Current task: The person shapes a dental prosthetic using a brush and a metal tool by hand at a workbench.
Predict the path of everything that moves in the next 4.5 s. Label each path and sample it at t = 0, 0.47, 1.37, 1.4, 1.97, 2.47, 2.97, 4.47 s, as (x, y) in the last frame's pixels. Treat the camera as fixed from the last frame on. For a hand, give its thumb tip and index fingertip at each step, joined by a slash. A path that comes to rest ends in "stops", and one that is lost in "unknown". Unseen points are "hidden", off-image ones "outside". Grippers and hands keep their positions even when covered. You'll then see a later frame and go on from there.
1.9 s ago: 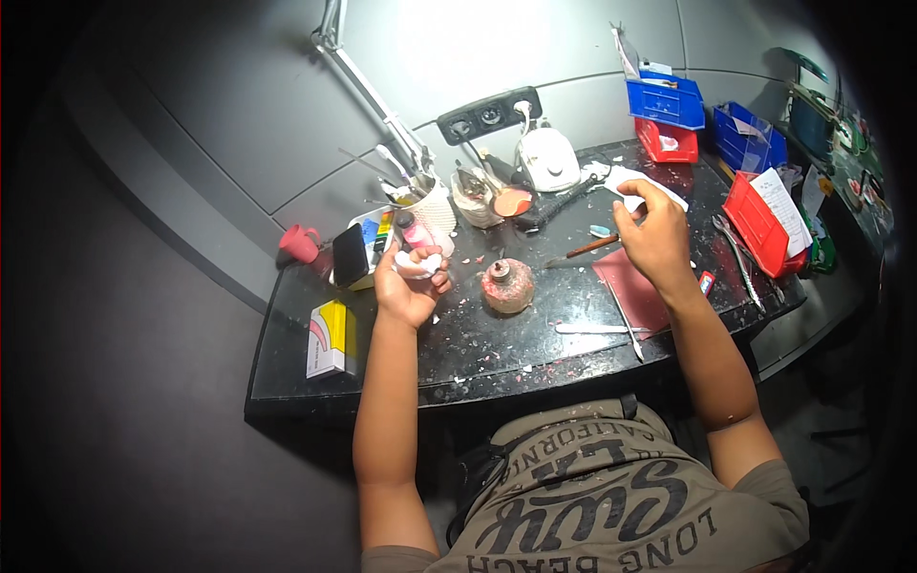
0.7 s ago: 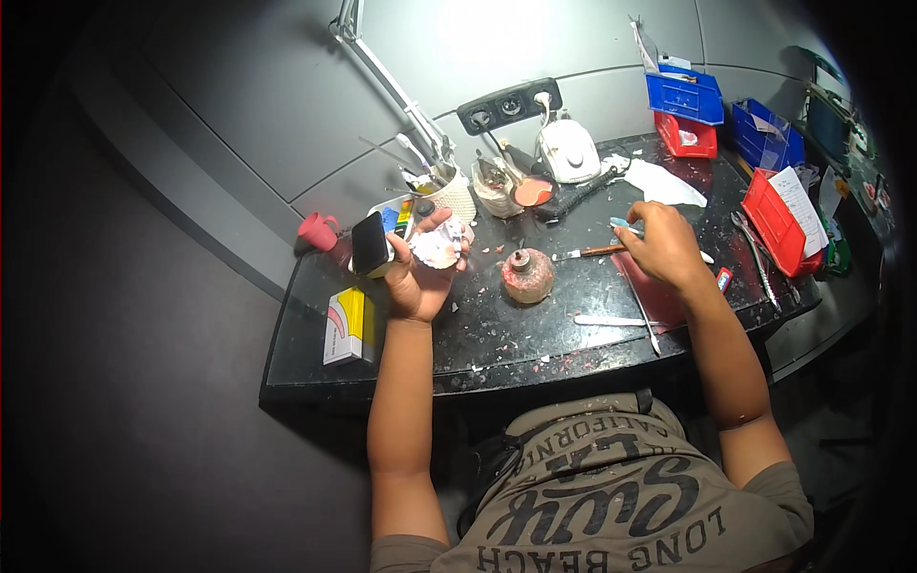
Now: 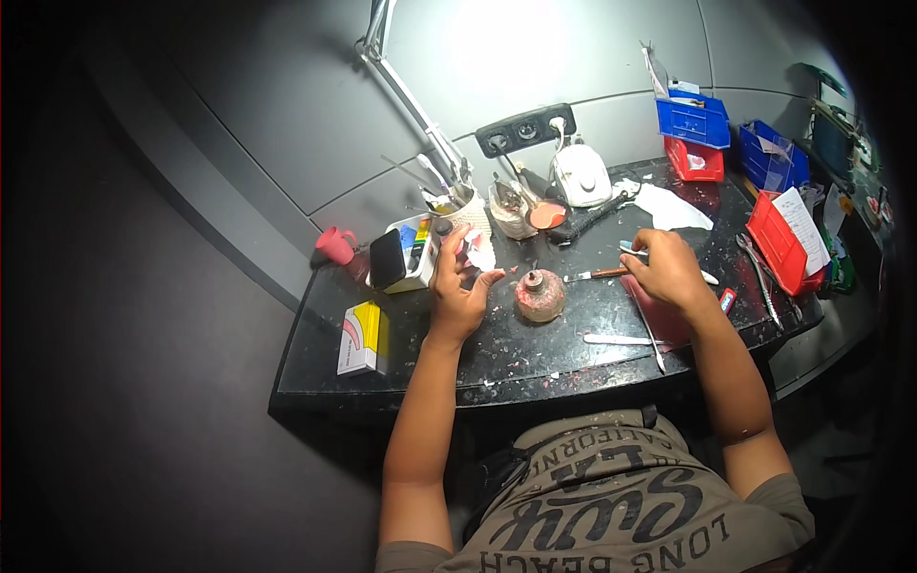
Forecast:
white plaster dental model with pink wax: (479, 251) (464, 249) (498, 339) (498, 341) (512, 362) (521, 376) (535, 375) (517, 368)
thin metal wax spatula: (649, 331) (649, 331) (640, 332) (639, 333) (643, 322) (640, 318) (641, 320) (631, 322)
left hand: (500, 267)/(467, 225) (492, 261)/(446, 222) (522, 380)/(465, 311) (521, 382)/(465, 313) (530, 410)/(480, 326) (539, 430)/(487, 336) (569, 425)/(505, 337) (520, 416)/(491, 322)
right hand: (625, 256)/(640, 247) (626, 255)/(640, 248) (668, 345)/(670, 329) (670, 346)/(671, 330) (675, 332)/(676, 328) (663, 343)/(665, 334) (662, 341)/(667, 337) (640, 325)/(645, 319)

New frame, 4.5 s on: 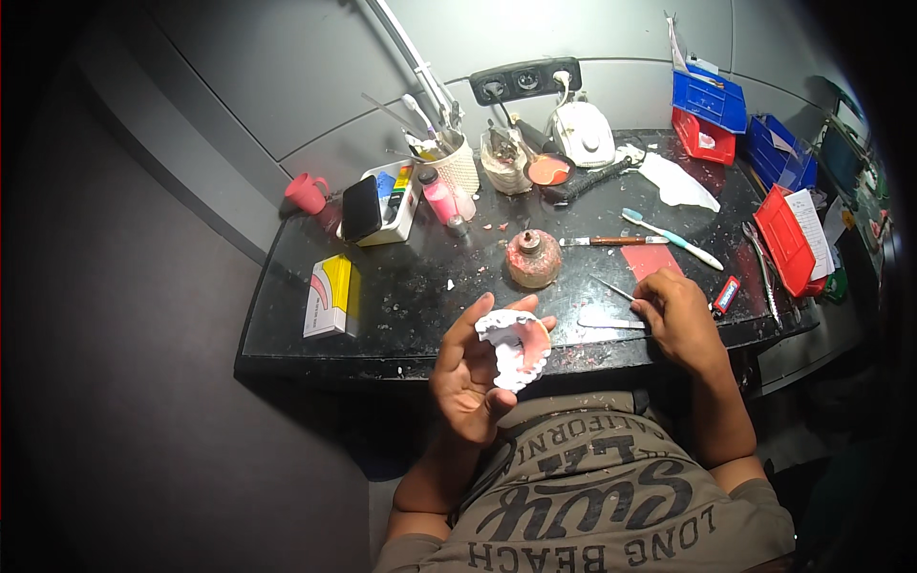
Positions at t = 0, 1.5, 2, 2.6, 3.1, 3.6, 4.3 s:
white plaster dental model with pink wax: (514, 347) (473, 404) (476, 419) (472, 431) (475, 331) (470, 274) (470, 243)
thin metal wax spatula: (630, 298) (639, 285) (639, 285) (639, 286) (651, 276) (627, 140) (614, 153)
left hand: (517, 405)/(484, 289) (456, 338)/(504, 382) (463, 349)/(512, 410) (460, 366)/(511, 429) (445, 307)/(498, 302) (436, 263)/(473, 252) (442, 220)/(481, 211)
right hand: (638, 302)/(644, 296) (646, 290)/(650, 285) (645, 290)/(650, 287) (644, 292)/(648, 284) (654, 277)/(654, 275) (626, 136)/(627, 132) (611, 149)/(609, 145)

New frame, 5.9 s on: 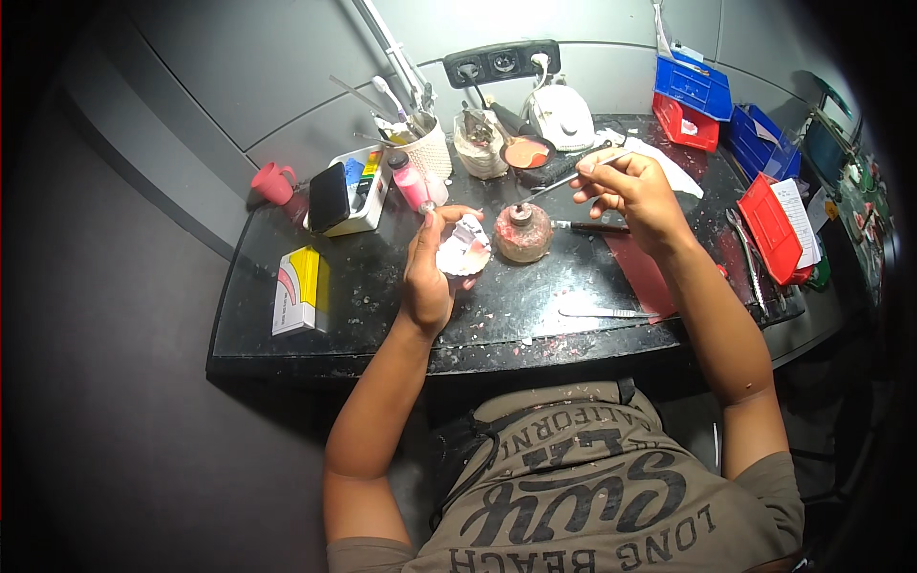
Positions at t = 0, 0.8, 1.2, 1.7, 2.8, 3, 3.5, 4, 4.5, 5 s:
white plaster dental model with pink wax: (464, 248) (468, 250) (471, 251) (467, 251) (466, 252) (466, 252) (466, 252) (463, 252) (460, 253) (468, 269)
thin metal wax spatula: (570, 178) (554, 204) (556, 202) (596, 141) (551, 208) (550, 208) (552, 207) (547, 209) (583, 178) (598, 167)
right hand: (584, 162)/(580, 166) (562, 192)/(557, 197) (563, 191)/(558, 196) (600, 132)/(596, 133) (557, 196)/(551, 196) (557, 196)/(552, 196) (558, 195)/(553, 195) (553, 199)/(549, 199) (579, 174)/(574, 175) (599, 160)/(597, 162)

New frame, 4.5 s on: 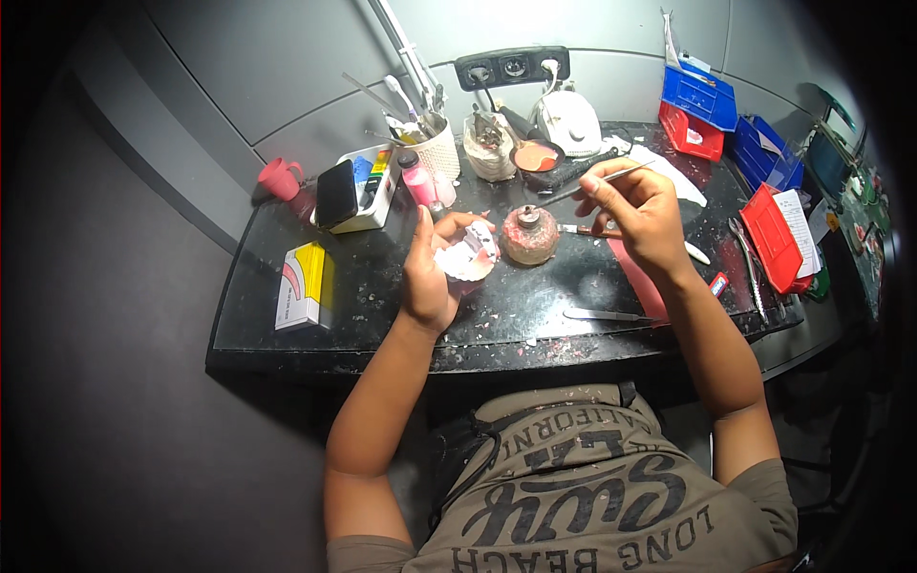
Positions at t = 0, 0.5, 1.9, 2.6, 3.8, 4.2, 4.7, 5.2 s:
thin metal wax spatula: (592, 183) (606, 173) (601, 151) (603, 168) (562, 213) stops
left hand: (418, 203)/(485, 222) (410, 203)/(501, 237) (416, 203)/(496, 212) (428, 210)/(497, 214) stops
right hand: (588, 179)/(582, 180) (608, 166)/(605, 168) (607, 147)/(603, 142) (606, 160)/(602, 160) (565, 208)/(561, 203) (559, 213)/(555, 206) stops

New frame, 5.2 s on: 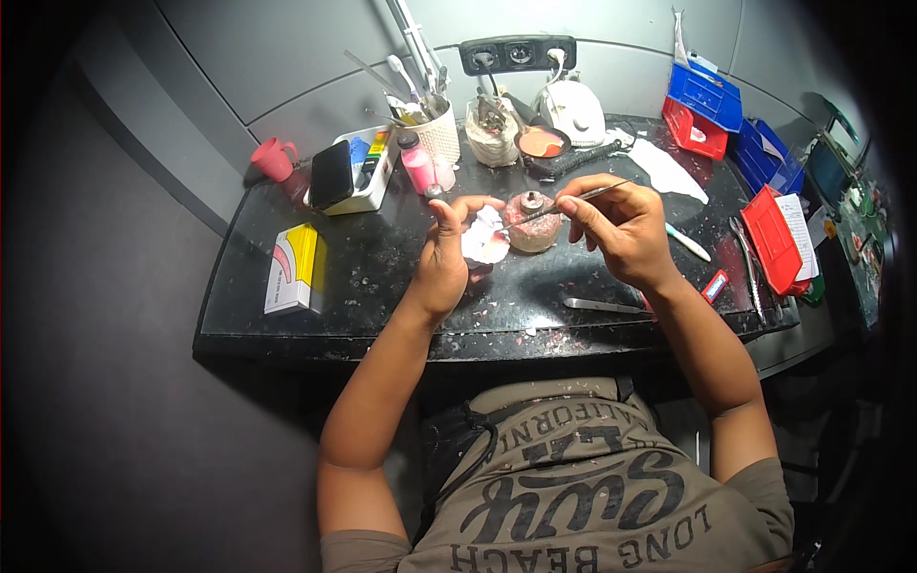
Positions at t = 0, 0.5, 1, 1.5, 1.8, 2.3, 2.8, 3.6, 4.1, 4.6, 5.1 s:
thin metal wax spatula: (563, 205) (564, 208) (574, 197) (597, 169) (598, 169) (598, 170) (559, 215) (564, 213) (557, 218) (559, 217) (601, 172)
left hand: (432, 192)/(504, 204) (433, 193)/(504, 204) (430, 193)/(503, 205) (458, 211)/(497, 208) (453, 209)/(497, 208) (446, 206)/(498, 207) (424, 193)/(502, 207) (423, 192)/(502, 206) (427, 193)/(503, 208) (424, 192)/(503, 207) (449, 221)/(493, 203)
right hand: (567, 202)/(560, 196) (567, 207)/(560, 200) (580, 192)/(573, 189) (599, 164)/(593, 165) (598, 165)/(593, 166) (599, 166)/(594, 166) (562, 214)/(557, 209) (565, 212)/(560, 207) (557, 219)/(551, 211) (558, 218)/(554, 212) (603, 166)/(596, 166)

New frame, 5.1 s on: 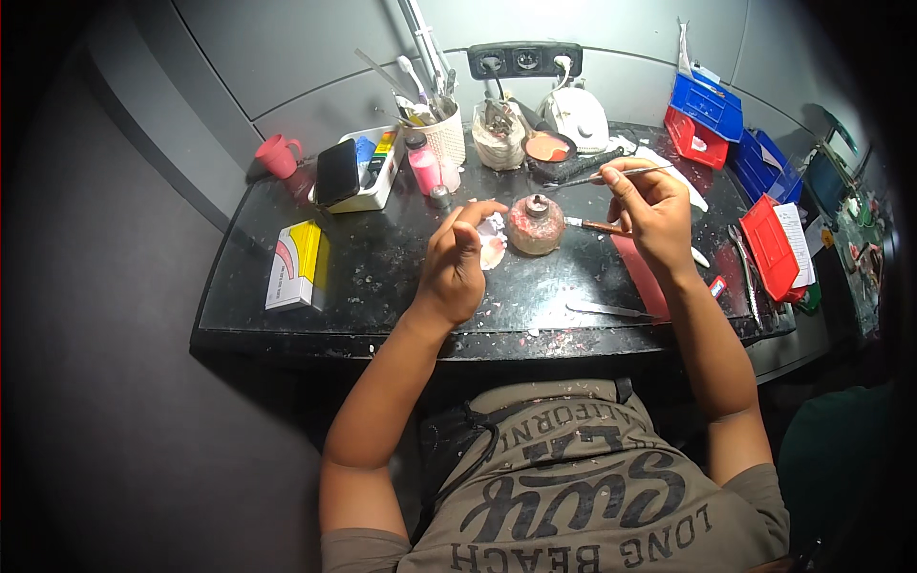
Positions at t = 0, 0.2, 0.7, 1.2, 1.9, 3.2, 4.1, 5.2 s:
white plaster dental model with pink wax: (491, 244) (495, 244) (482, 245) (469, 231) (447, 188) (447, 214) (531, 287) (542, 311)
thin metal wax spatula: (606, 176) (606, 176) (611, 178) (607, 184) (598, 219) (583, 252) stops
flat steel scalpel: (609, 309) (609, 309) (609, 309) (609, 309) (609, 309) (608, 308) (667, 299) (638, 318)
left hand: (458, 219)/(499, 204) (472, 220)/(502, 208) (420, 193)/(510, 210) (404, 185)/(491, 192) (436, 192)/(435, 157) (404, 210)/(438, 180) (492, 282)/(518, 238) (506, 294)/(529, 265)
right hand: (608, 171)/(602, 170) (607, 171)/(600, 170) (613, 172)/(606, 170) (596, 179)/(603, 196) (580, 197)/(606, 215) (634, 319)/(637, 302) (629, 303)/(622, 288) (598, 324)/(591, 313)

